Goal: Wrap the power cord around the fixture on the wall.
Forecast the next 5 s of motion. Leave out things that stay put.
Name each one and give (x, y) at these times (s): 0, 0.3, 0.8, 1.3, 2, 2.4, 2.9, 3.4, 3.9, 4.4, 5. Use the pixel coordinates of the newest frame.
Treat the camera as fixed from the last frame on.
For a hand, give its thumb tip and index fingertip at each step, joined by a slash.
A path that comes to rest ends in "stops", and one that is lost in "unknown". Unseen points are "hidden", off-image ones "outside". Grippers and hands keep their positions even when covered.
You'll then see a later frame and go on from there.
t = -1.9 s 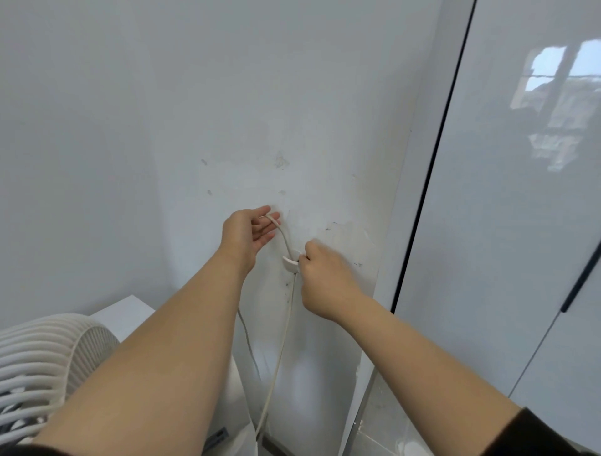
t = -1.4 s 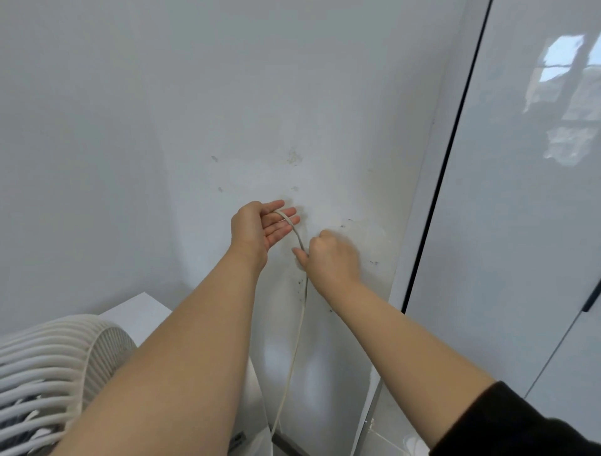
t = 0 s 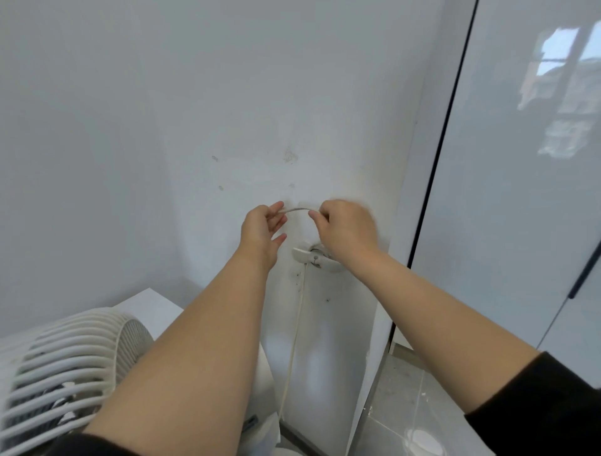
white power cord: (302, 209) (322, 245) (318, 250) (331, 245) (332, 255) (331, 265) (306, 275) (309, 278) (304, 287) (320, 287) (303, 288)
left hand: (273, 216)/(286, 205) (244, 223)/(254, 211) (289, 226)/(305, 214) (312, 235)/(313, 246) (318, 240)/(316, 255) (314, 226)/(314, 247) (325, 241)/(319, 253) (305, 212)/(306, 229) (305, 236)/(307, 252) (312, 239)/(320, 253) (314, 238)/(322, 242)
right hand: (314, 207)/(329, 227) (360, 226)/(360, 234) (329, 232)/(339, 224) (412, 212)/(401, 201) (362, 232)/(384, 251) (404, 240)/(398, 198) (378, 232)/(376, 244) (451, 234)/(438, 226) (421, 259)/(408, 252) (377, 284)/(355, 283) (338, 264)/(334, 274)

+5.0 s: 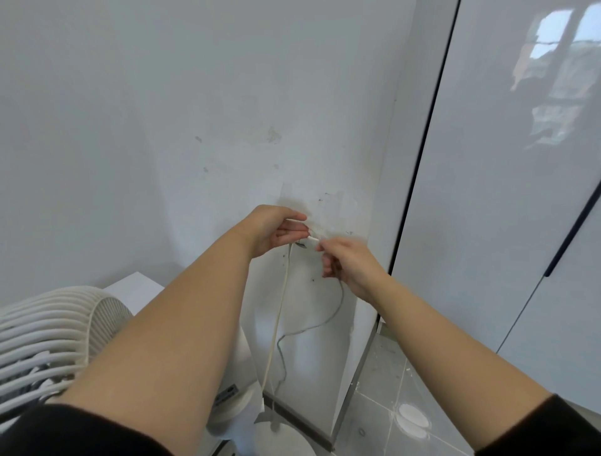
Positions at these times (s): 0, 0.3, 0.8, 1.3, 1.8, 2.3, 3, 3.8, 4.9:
white power cord: (286, 267) (287, 268) (286, 275) (320, 259) (305, 236) (291, 249) (290, 247) stops
left hand: (297, 218)/(305, 222) (297, 244)/(313, 235) (296, 253)/(320, 243) (291, 248)/(316, 244) (273, 235)/(285, 240) (246, 243)/(246, 249) (264, 208)/(275, 239) (265, 217)/(273, 248) (266, 214)/(278, 233)
right hand: (321, 243)/(316, 252) (341, 232)/(339, 242) (347, 237)/(347, 245) (330, 264)/(331, 271) (316, 263)/(317, 273) (295, 254)/(288, 254) (296, 249)/(285, 241) (304, 249)/(297, 242) (309, 233)/(308, 227)

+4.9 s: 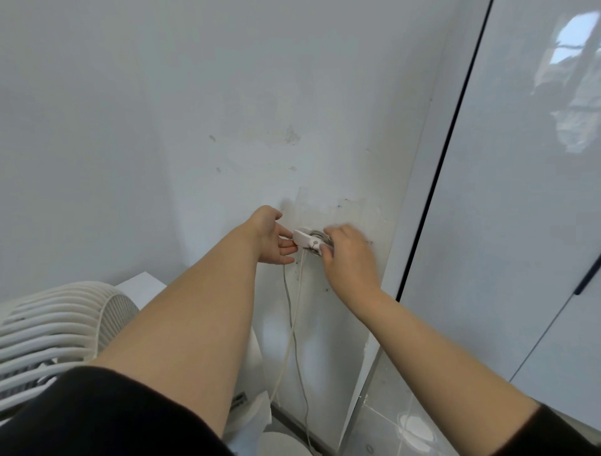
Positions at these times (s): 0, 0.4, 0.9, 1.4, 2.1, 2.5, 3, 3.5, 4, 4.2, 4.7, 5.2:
white power cord: (306, 252) (306, 251) (303, 254) (304, 256) (296, 288) (293, 293) (297, 285) (297, 269) (303, 251) (302, 249) (303, 252) (300, 230)
left hand: (280, 219)/(292, 239) (285, 212)/(298, 228) (286, 223)/(298, 235) (281, 244)/(296, 239) (282, 246)/(297, 243) (280, 248)/(295, 244) (278, 250)/(299, 243) (276, 251)/(278, 252) (278, 236)/(267, 244) (280, 234)/(266, 242) (285, 218)/(268, 230) (283, 202)/(289, 218)
right hand: (326, 241)/(324, 234) (328, 245)/(324, 243) (318, 244)/(314, 239) (333, 283)/(329, 290) (301, 307)/(303, 325) (297, 311)/(300, 332) (291, 287)/(302, 307) (288, 274)/(283, 284) (321, 265)/(329, 281) (325, 252)/(316, 240) (329, 262)/(308, 248) (317, 247)/(309, 227)

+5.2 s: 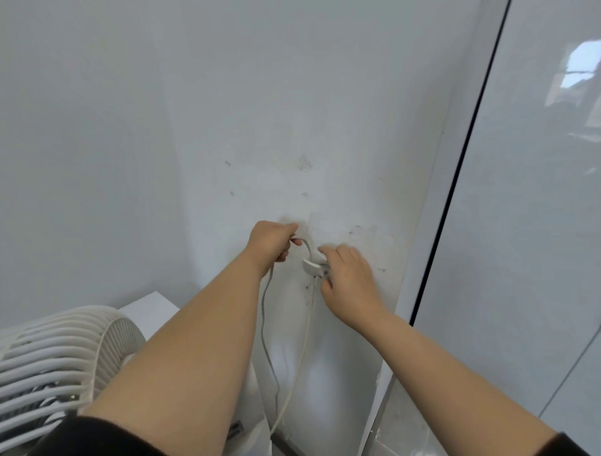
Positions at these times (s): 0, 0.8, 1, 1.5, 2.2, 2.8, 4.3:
white power cord: (311, 256) (314, 239) (317, 235) (328, 254) (343, 257) (342, 291) (333, 268)
left hand: (295, 227)/(300, 243) (297, 225)/(309, 237) (285, 231)/(294, 240) (284, 225)/(298, 237) (313, 222)/(323, 244) (340, 229)/(338, 251) (315, 258)/(322, 259)
right hand: (328, 273)/(320, 252) (323, 239)/(327, 245) (331, 238)/(331, 248) (359, 215)/(365, 239) (394, 232)/(388, 204) (415, 237)/(401, 198) (359, 279)/(372, 303)

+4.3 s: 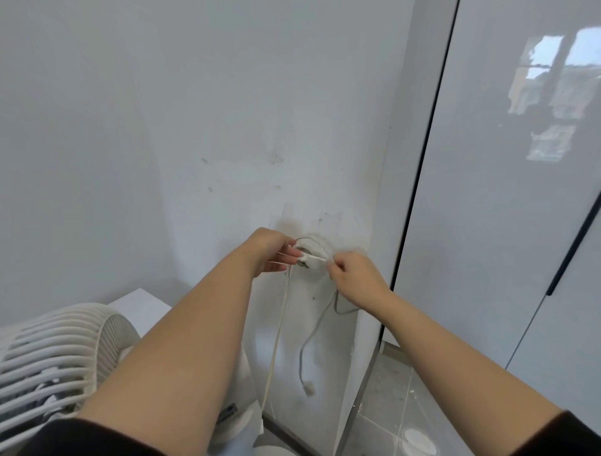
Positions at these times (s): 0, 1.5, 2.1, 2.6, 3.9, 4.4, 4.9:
white power cord: (305, 252) (304, 273) (289, 264) (289, 264) (287, 241) (287, 224) (291, 229)
left hand: (288, 244)/(296, 245) (262, 252)/(267, 257) (260, 243)/(265, 257) (251, 230)/(260, 243) (256, 197)/(277, 199) (261, 204)/(270, 199) (250, 217)/(260, 219)
right hand: (328, 261)/(340, 281) (298, 293)/(295, 305) (291, 269)/(280, 260) (316, 279)/(305, 278) (288, 257)/(306, 263) (295, 267)/(301, 246) (304, 233)/(306, 244)

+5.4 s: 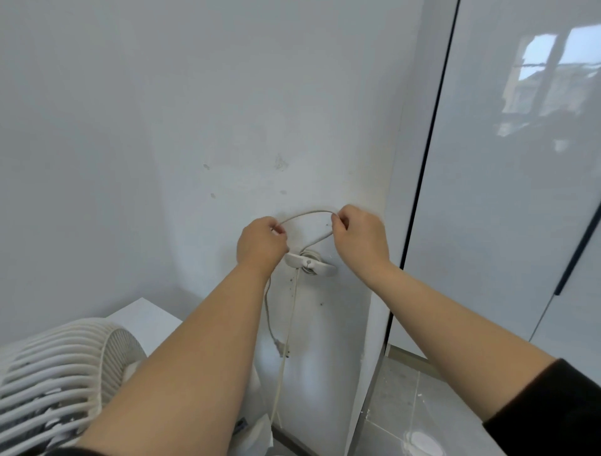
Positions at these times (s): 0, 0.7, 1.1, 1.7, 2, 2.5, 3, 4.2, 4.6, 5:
white power cord: (310, 244) (311, 249) (312, 244) (315, 244) (308, 247) (311, 249) (312, 256) (298, 272) stops
left hand: (281, 234)/(285, 234) (291, 220)/(289, 237) (256, 237)/(260, 249) (311, 236)/(313, 241) (288, 285)/(307, 285) (306, 261)/(306, 250) (289, 262)/(296, 249) (261, 266)/(258, 268) (263, 274)/(276, 265) (269, 252)/(278, 250)
right hand: (338, 213)/(341, 230) (336, 216)/(340, 221) (378, 203)/(370, 203) (384, 212)/(373, 205) (381, 210)/(366, 233) (345, 246)/(341, 237) (368, 319)/(356, 300) (297, 291)/(293, 269) (305, 298)/(293, 267) (312, 292)/(299, 272)

